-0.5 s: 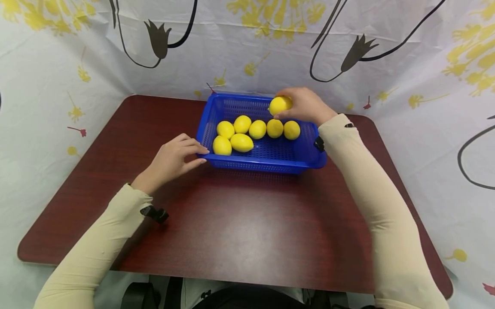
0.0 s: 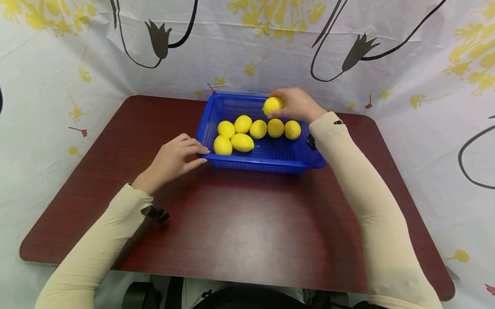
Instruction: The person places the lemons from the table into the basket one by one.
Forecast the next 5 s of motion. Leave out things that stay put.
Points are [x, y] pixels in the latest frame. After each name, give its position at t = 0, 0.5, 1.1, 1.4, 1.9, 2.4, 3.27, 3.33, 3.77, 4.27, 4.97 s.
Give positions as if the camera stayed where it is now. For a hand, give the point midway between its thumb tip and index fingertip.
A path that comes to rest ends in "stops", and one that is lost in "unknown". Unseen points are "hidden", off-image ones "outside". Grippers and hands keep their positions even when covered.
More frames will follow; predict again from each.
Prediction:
yellow lemon: [274, 106] [270, 111] [267, 117] [268, 118] [268, 119] [266, 124] [267, 131] [268, 132] [269, 135] [269, 141] [269, 141]
right hand: [272, 107] [269, 113] [268, 119] [268, 120] [268, 121] [267, 126] [268, 133] [268, 134] [269, 136] [268, 140] [269, 141]

